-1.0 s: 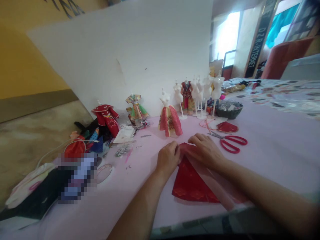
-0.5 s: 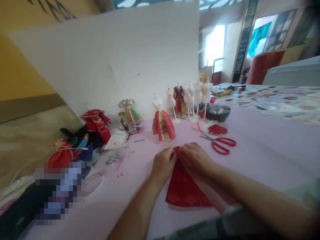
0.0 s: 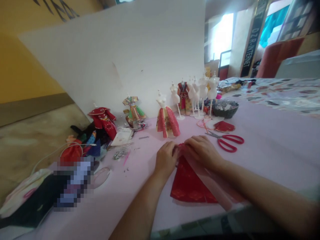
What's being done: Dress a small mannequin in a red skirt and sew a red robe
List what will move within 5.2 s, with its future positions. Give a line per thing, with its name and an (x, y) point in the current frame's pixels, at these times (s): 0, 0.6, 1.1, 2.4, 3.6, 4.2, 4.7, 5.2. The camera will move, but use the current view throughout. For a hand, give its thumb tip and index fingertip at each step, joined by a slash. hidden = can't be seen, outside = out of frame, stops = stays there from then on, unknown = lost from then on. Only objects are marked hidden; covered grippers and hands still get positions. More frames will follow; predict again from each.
left hand: (178, 148)/(179, 149) (175, 146)/(179, 145) (173, 144)/(175, 144) (175, 142)/(180, 145) (183, 149)/(181, 150) stops

